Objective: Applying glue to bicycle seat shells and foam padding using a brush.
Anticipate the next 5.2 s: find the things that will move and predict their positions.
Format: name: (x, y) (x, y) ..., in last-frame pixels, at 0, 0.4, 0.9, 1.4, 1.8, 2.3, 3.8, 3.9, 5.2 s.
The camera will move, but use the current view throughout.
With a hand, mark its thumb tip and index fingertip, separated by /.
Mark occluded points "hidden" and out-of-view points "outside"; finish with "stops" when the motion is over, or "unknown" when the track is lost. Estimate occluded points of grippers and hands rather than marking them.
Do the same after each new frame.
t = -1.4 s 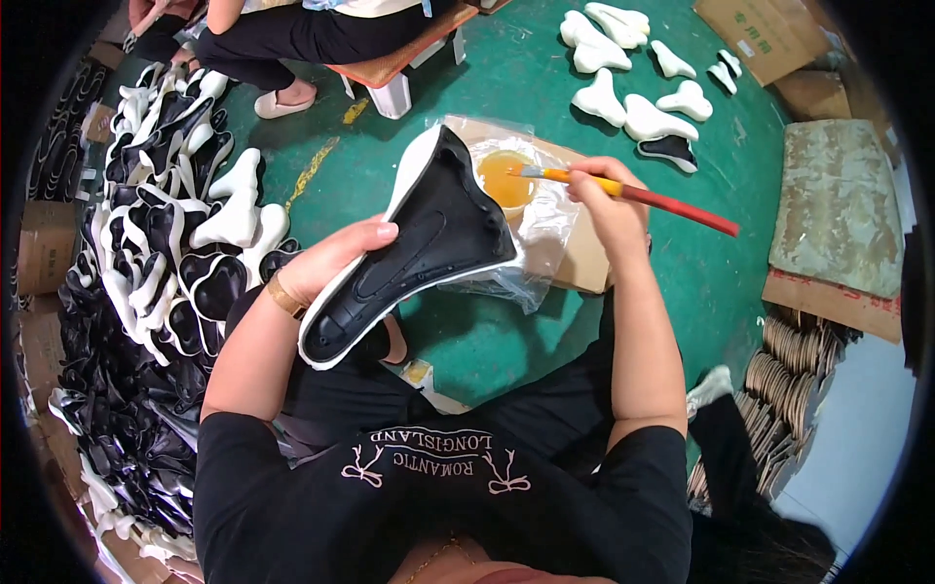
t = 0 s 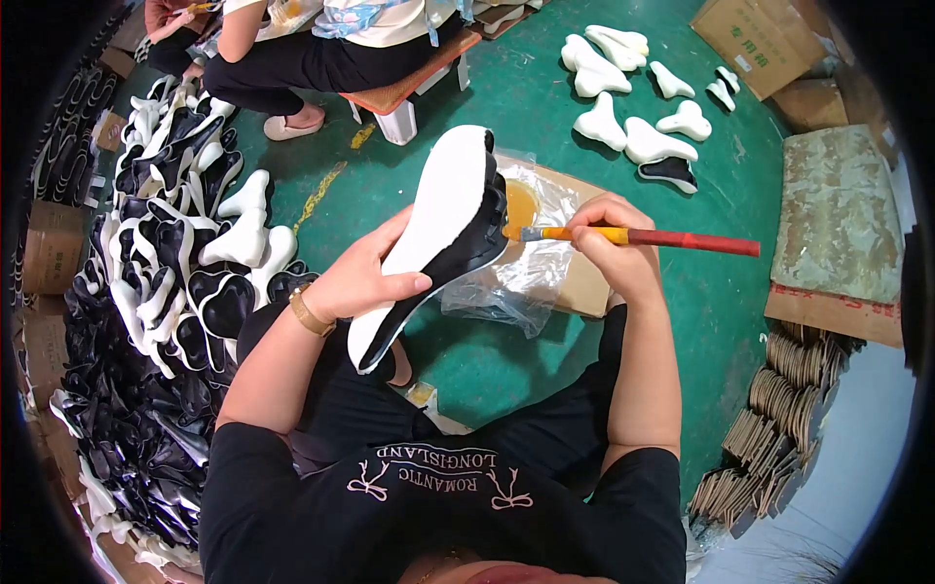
red and yellow glue brush: (631, 237) (611, 216) (626, 225) (609, 217) (626, 207) (635, 211) (576, 281) (569, 284) (640, 216)
white foam bicycle seat with black shell: (435, 241) (432, 223) (435, 231) (435, 203) (446, 172) (429, 175) (453, 183) (452, 184) (307, 167)
left hand: (426, 282)/(430, 206) (415, 254)/(419, 193) (418, 273)/(427, 202) (436, 260)/(424, 174) (463, 221)/(419, 148) (447, 213)/(404, 150) (445, 187)/(436, 150) (444, 187)/(434, 150) (351, 210)/(366, 174)
right hand: (582, 226)/(580, 225) (562, 208)/(563, 204) (579, 208)/(579, 203) (560, 213)/(558, 212) (593, 195)/(592, 196) (603, 194)/(605, 191) (527, 258)/(527, 247) (519, 268)/(518, 258) (606, 203)/(606, 195)

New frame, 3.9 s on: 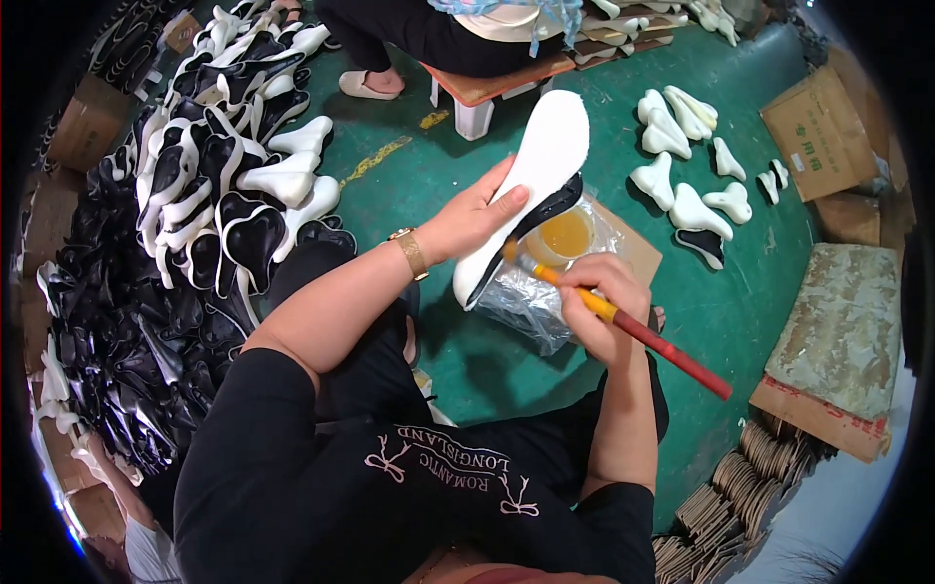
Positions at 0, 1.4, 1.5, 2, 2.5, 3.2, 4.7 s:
red and yellow glue brush: (614, 314) (679, 275) (666, 271) (675, 268) (649, 273) (673, 275) (671, 263)
white foam bicycle seat with black shell: (529, 193) (408, 127) (400, 137) (443, 155) (449, 159) (465, 266) (479, 195)
left hand: (525, 193)/(519, 156) (439, 182)/(461, 155) (460, 186)/(479, 175) (500, 213)/(507, 219) (502, 218)/(508, 226) (509, 237)/(533, 206) (507, 239)/(531, 226)
right hand: (573, 287)/(577, 278) (654, 255)/(656, 248) (638, 252)/(641, 245) (644, 245)/(645, 240) (617, 249)/(622, 243) (635, 247)/(634, 247) (638, 240)/(637, 240)

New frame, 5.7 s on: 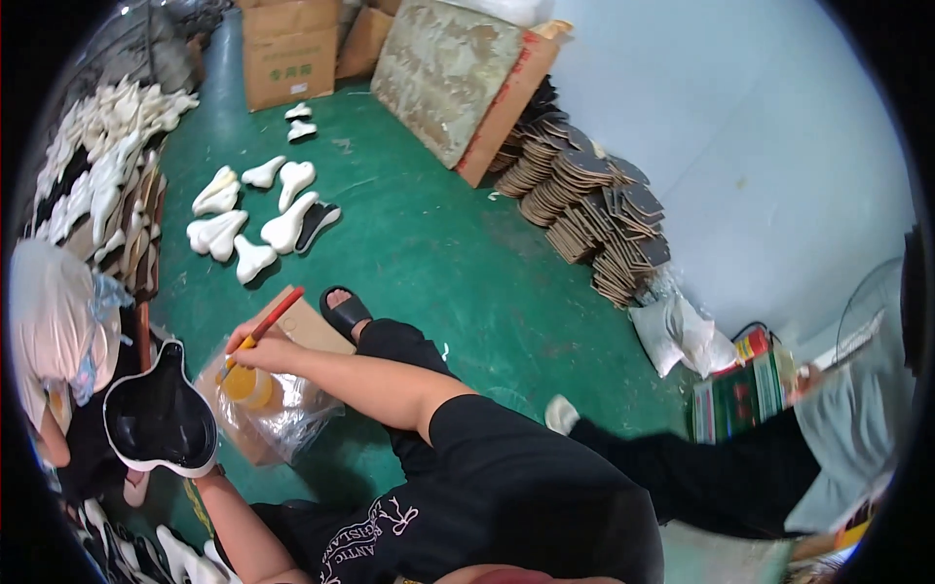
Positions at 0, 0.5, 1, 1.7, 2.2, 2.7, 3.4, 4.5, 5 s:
red and yellow glue brush: (260, 330) (255, 335) (261, 336) (265, 328) (270, 326) (270, 326) (271, 322) (262, 304) (251, 263)
white foam bicycle seat with black shell: (161, 416) (156, 428) (165, 428) (174, 456) (181, 451) (188, 442) (186, 438) (172, 443) (167, 451)
left hand: (186, 410)/(177, 390) (166, 424)/(157, 400) (161, 438)/(153, 409) (167, 456)/(165, 432) (176, 448)/(175, 425) (177, 442)/(175, 417) (178, 432)/(176, 408) (167, 435)/(165, 411) (165, 443)/(159, 419)
right hand: (237, 357)/(235, 353) (229, 362)/(228, 358) (235, 361)/(234, 357) (240, 352)/(238, 348) (244, 352)/(241, 348) (245, 350)/(243, 346) (249, 342)/(245, 340) (248, 287)/(242, 309) (248, 239)/(237, 263)

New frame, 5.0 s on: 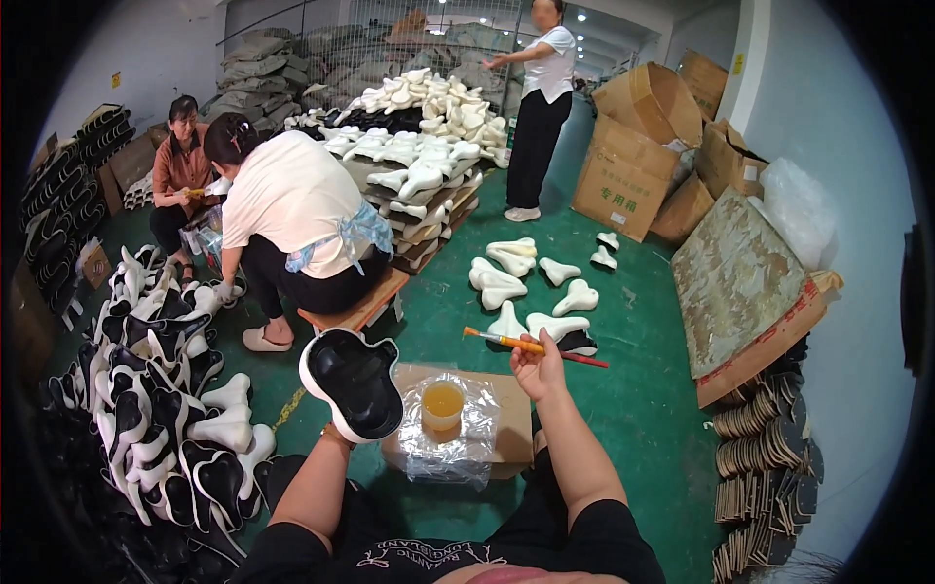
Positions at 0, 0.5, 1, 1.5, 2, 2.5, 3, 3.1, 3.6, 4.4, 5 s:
red and yellow glue brush: (533, 347) (611, 257) (575, 274) (535, 368) (532, 381) (535, 388) (535, 394) (536, 392) (512, 399) (521, 392) (520, 395)
white foam bicycle seat with black shell: (351, 383) (358, 383) (351, 380) (344, 378) (363, 387) (384, 390) (376, 394) (373, 394) (401, 409) (404, 415) (408, 418)
left hand: (356, 378)/(370, 363) (367, 371)/(376, 354) (363, 371)/(374, 354) (339, 375)/(355, 357) (360, 376)/(373, 358) (378, 373)/(388, 352) (379, 388)/(388, 368) (382, 383)/(391, 365) (408, 380)/(404, 355) (422, 385)/(424, 364) (427, 391)/(427, 368)
right hand: (545, 330)/(524, 338) (615, 241)/(601, 235) (561, 254)/(550, 250) (531, 357)/(521, 356) (526, 370)/(517, 371) (521, 380)/(516, 379) (516, 386)/(514, 384) (516, 387)/(515, 384) (481, 404)/(482, 400) (498, 401)/(497, 396) (489, 403)/(490, 398)

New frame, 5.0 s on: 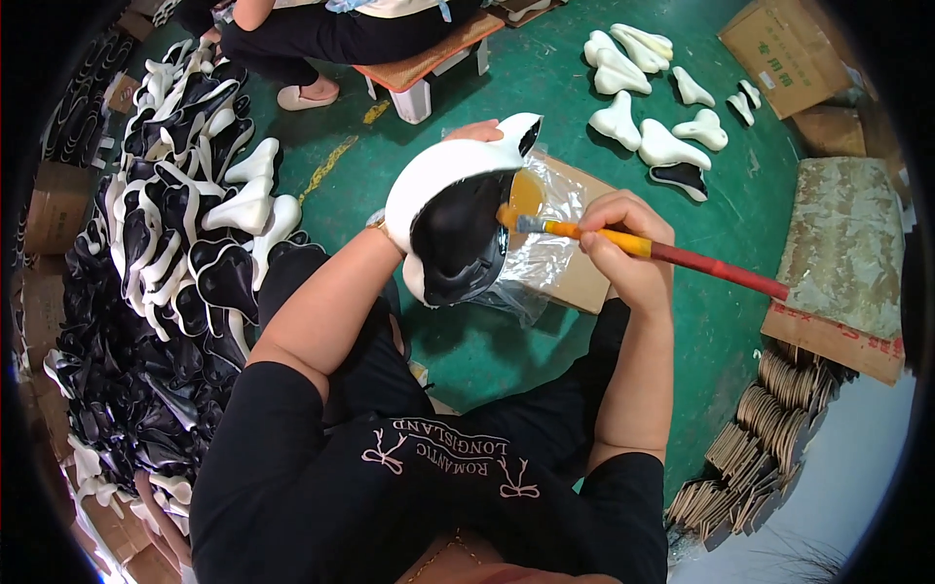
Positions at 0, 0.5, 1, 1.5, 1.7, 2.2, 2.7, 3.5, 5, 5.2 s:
red and yellow glue brush: (637, 247) (630, 254) (607, 285) (635, 272) (645, 245) (639, 221) (617, 232) (722, 263) (589, 215) (654, 264)
white foam bicycle seat with black shell: (456, 215) (454, 187) (446, 179) (432, 168) (434, 138) (411, 149) (457, 174) (557, 74) (698, 136) (698, 136)
white foam bicycle seat with black shell: hidden hidden hidden hidden hidden hidden hidden hidden (302, 72) (541, 99)
left hand: (493, 179)/(503, 145) (466, 162)/(480, 129) (452, 134)/(458, 103) (420, 124)/(438, 105) (417, 146)/(411, 115) (359, 172)/(358, 132) (412, 186)/(418, 148) (522, 107)/(507, 62) (296, 145)/(290, 125) (522, 225)/(501, 151)
right hand: (586, 236)/(591, 229) (596, 249)/(598, 242) (550, 277)/(553, 272) (585, 255)/(588, 246) (602, 225)/(607, 218) (595, 202)/(596, 198) (575, 212)/(581, 206) (702, 229)/(705, 225) (565, 185)/(563, 153) (616, 188)/(600, 146)

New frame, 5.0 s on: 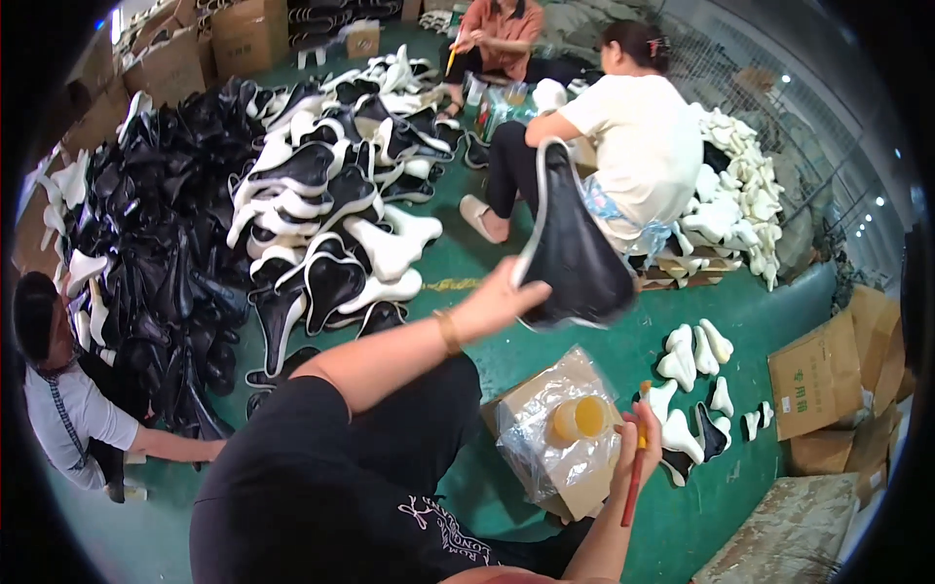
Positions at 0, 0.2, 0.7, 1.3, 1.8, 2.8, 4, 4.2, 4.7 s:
red and yellow glue brush: (638, 453) (656, 496) (655, 504) (622, 460) (651, 469) (653, 466) (640, 473) (642, 472) (627, 478)
white foam bicycle seat with black shell: (573, 251) (666, 379) (570, 451) (530, 399) (550, 409) (570, 396) (591, 390) stops
left hand: (536, 290)/(528, 265) (624, 437)/(630, 392) (567, 424)/(582, 435) (533, 364)/(521, 404) (557, 383)/(546, 411) (548, 422)/(571, 369) (586, 396)/(595, 363) (592, 389)/(598, 363) (593, 378)/(599, 357)
right hand: (640, 429)/(647, 411) (665, 445)/(667, 418) (646, 462)/(643, 444) (611, 437)/(612, 432) (637, 445)/(633, 441) (630, 442)/(627, 440) (611, 447)/(613, 444) (615, 447)/(618, 444) (601, 452)/(604, 450)

